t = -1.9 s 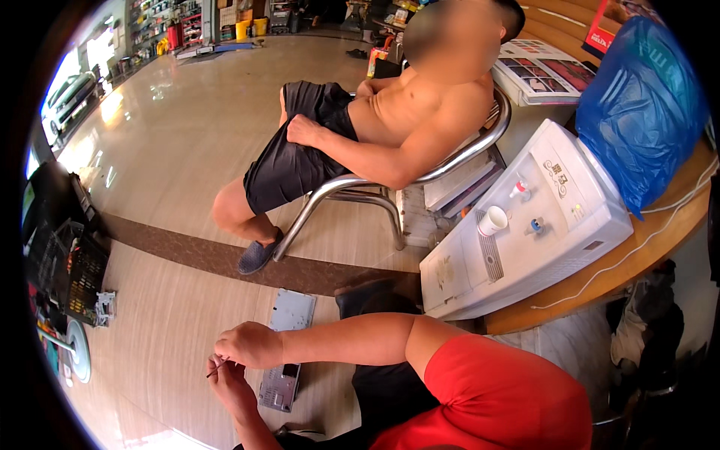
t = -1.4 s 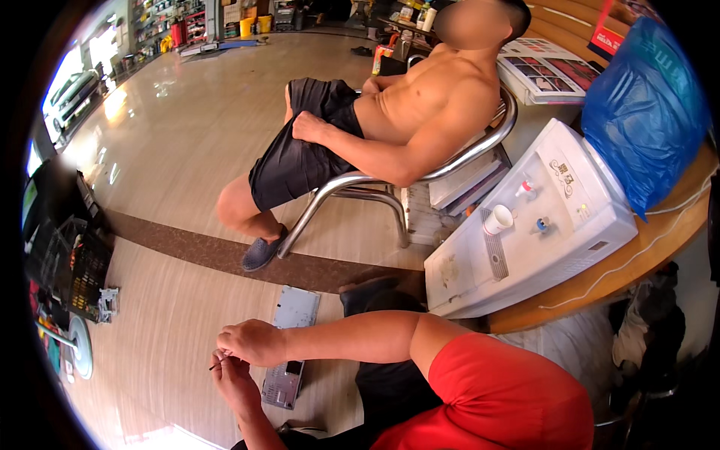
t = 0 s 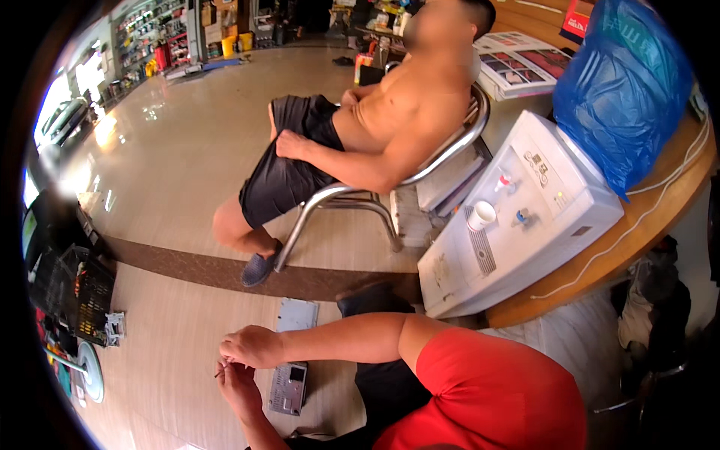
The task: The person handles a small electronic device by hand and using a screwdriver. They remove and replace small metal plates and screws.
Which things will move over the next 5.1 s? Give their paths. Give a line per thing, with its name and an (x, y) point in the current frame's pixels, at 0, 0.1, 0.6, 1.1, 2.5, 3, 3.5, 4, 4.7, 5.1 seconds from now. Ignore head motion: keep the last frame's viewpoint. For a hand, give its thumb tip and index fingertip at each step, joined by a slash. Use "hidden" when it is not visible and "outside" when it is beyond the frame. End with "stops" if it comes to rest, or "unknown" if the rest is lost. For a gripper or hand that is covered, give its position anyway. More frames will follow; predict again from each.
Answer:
small green-handled screwdriver: (224, 367) (226, 369) (223, 374) (226, 376) (242, 361) (242, 365) (239, 364) (224, 314) (244, 292) (250, 290)
left hand: (227, 362)/(231, 353) (229, 362)/(233, 353) (225, 367)/(231, 362) (230, 369)/(233, 368) (234, 355)/(244, 355) (235, 362)/(245, 363) (236, 365)/(244, 364) (129, 338)/(129, 339) (167, 169)/(154, 159) (234, 418)/(220, 414)
right hand: (233, 361)/(234, 355) (235, 362)/(236, 356) (234, 367)/(235, 360) (237, 368)/(235, 362) (242, 358)/(237, 356) (242, 365)/(239, 361) (246, 363)/(243, 359) (230, 317)/(231, 312) (258, 289)/(258, 285) (262, 290)/(262, 285)

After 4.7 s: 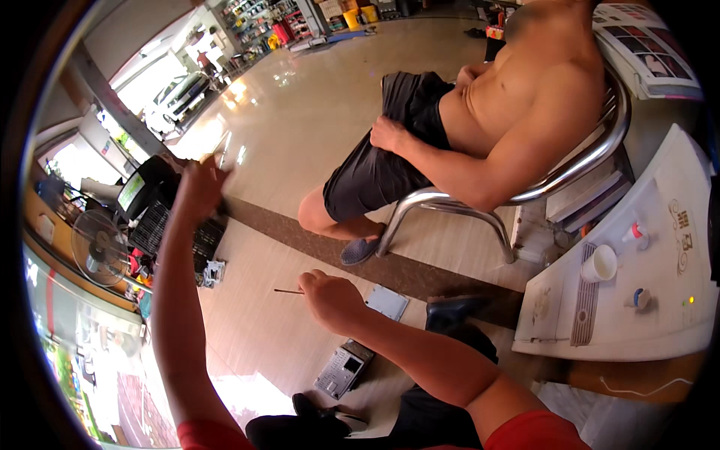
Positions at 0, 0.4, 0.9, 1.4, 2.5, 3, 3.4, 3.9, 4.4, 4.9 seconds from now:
small green-handled screwdriver: (294, 292) (298, 293) (298, 296) (279, 306) (287, 310) (273, 321) (273, 310) (280, 312) (273, 317) (275, 318)
left hand: (229, 169)/(219, 158) (278, 379)/(270, 372) (292, 387)/(284, 379) (297, 386)/(289, 377) (290, 373)/(280, 356) (137, 178)/(141, 172) (204, 323)/(198, 302) (298, 382)/(285, 365) (309, 378)/(298, 361) (319, 374)/(309, 355)
right hand: (310, 292)/(310, 288) (310, 295)/(312, 291) (304, 300)/(311, 296) (282, 308)/(288, 304) (291, 313)/(296, 310) (287, 321)/(289, 318) (283, 314)/(284, 309) (289, 318)/(294, 314) stops

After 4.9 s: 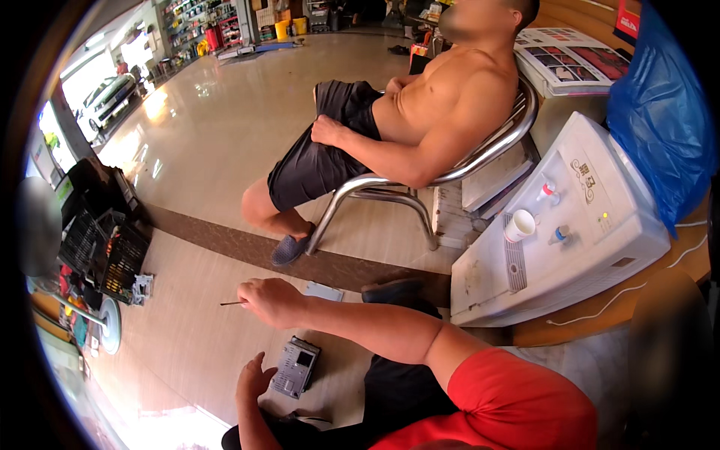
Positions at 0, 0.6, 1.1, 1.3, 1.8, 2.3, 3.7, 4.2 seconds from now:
small green-handled screwdriver: (234, 303) (246, 306) (250, 301) (250, 299) (249, 302) (248, 306) (242, 332) (234, 336)
left hand: (276, 371)/(261, 354) (285, 372)/(271, 353) (280, 375)/(266, 358) (279, 377)/(265, 361) (278, 381)/(265, 365) (284, 367)/(272, 351) (244, 328)/(253, 327) (236, 333)/(247, 331)
right hand: (245, 305)/(250, 302) (255, 307)/(259, 303) (260, 304)/(262, 300) (258, 304)/(261, 300) (257, 305)/(260, 301) (257, 310)/(260, 306) (252, 333)/(255, 325) (244, 335)/(247, 329)

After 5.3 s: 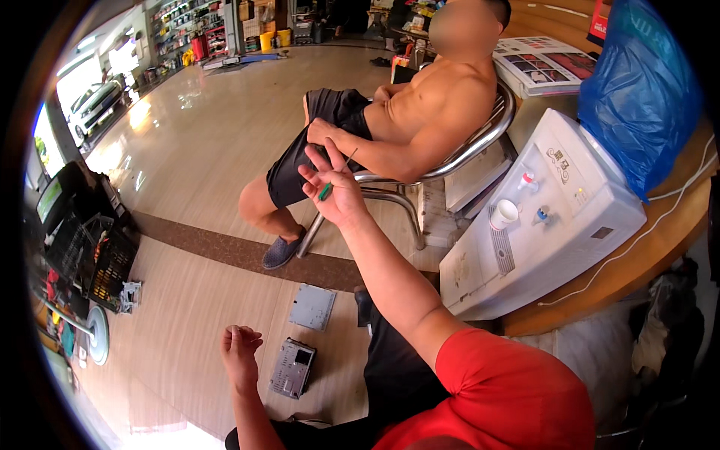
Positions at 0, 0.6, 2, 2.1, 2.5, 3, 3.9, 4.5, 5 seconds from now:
small green-handled screwdriver: (332, 183) (327, 190) (240, 320) (240, 323) (241, 329) (242, 331) (245, 327) (251, 324) (244, 281)
left hand: (233, 328)/(242, 330) (241, 324)/(250, 328) (252, 323)/(261, 326) (253, 324)/(262, 325) (255, 324)/(264, 323) (253, 324)/(265, 322) (247, 327)/(257, 326) (241, 321)/(255, 323) (236, 336)/(246, 335)
right hand: (318, 175)/(327, 139) (313, 182)/(310, 153) (259, 323)/(259, 319) (260, 327)/(261, 322) (263, 329)/(261, 326) (262, 329)/(261, 325) (261, 332)/(256, 324) (251, 320)/(254, 316) (246, 273)/(250, 273)

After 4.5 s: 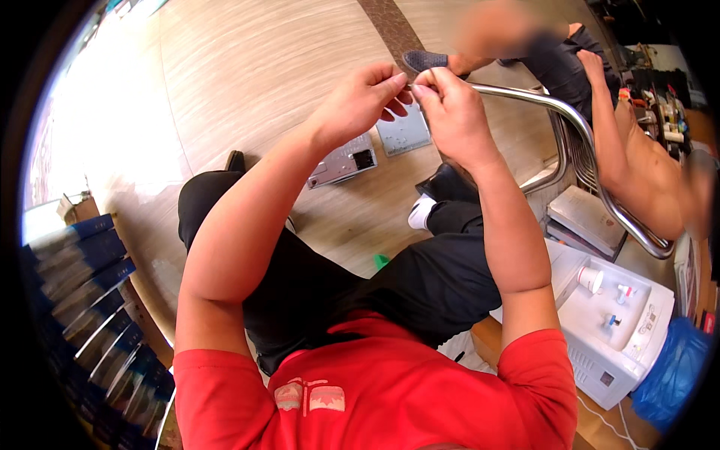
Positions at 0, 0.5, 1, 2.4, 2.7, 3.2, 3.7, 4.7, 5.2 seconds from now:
small green-handled screwdriver: (412, 88) (476, 56) (455, 67) (453, 72) (451, 73) (453, 71) (445, 75) (397, 105) (390, 109)
left hand: (403, 73)/(410, 91) (378, 79)/(383, 89) (362, 96)/(359, 103) (384, 104)/(379, 111) (379, 106)/(377, 109) (383, 104)/(380, 109) (379, 106)/(378, 109) (393, 101)/(394, 109) (393, 108)/(397, 114)
right hand: (421, 86)/(425, 87) (490, 54)/(488, 59) (465, 79)/(475, 79) (456, 86)/(465, 85) (455, 89)/(465, 87) (456, 86)/(466, 86) (449, 91)/(462, 86) (412, 117)/(417, 110) (402, 120)/(410, 113)

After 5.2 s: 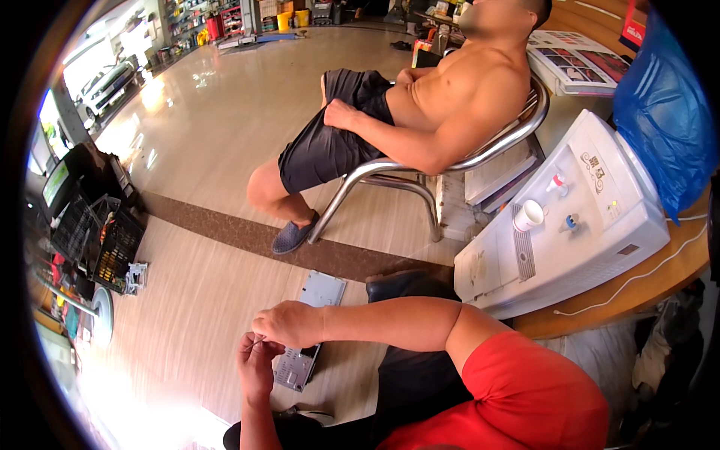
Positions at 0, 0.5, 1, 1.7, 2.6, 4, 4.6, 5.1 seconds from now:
small green-handled screwdriver: (259, 341) (259, 330) (276, 294) (309, 339) (300, 343) (258, 285) (262, 288) (263, 295)
left hand: (260, 338)/(266, 337) (255, 327)/(264, 330) (199, 313)/(208, 303) (159, 327)/(173, 318) (210, 341)/(201, 336) (298, 377)/(278, 353) (314, 374)/(289, 344) (313, 374)/(288, 345)
right hand: (270, 339)/(270, 330) (267, 330)/(267, 324) (279, 301)/(280, 296) (313, 344)/(316, 340) (307, 343)/(309, 339) (264, 298)/(267, 291) (265, 295)/(267, 288) (267, 301)/(268, 294)

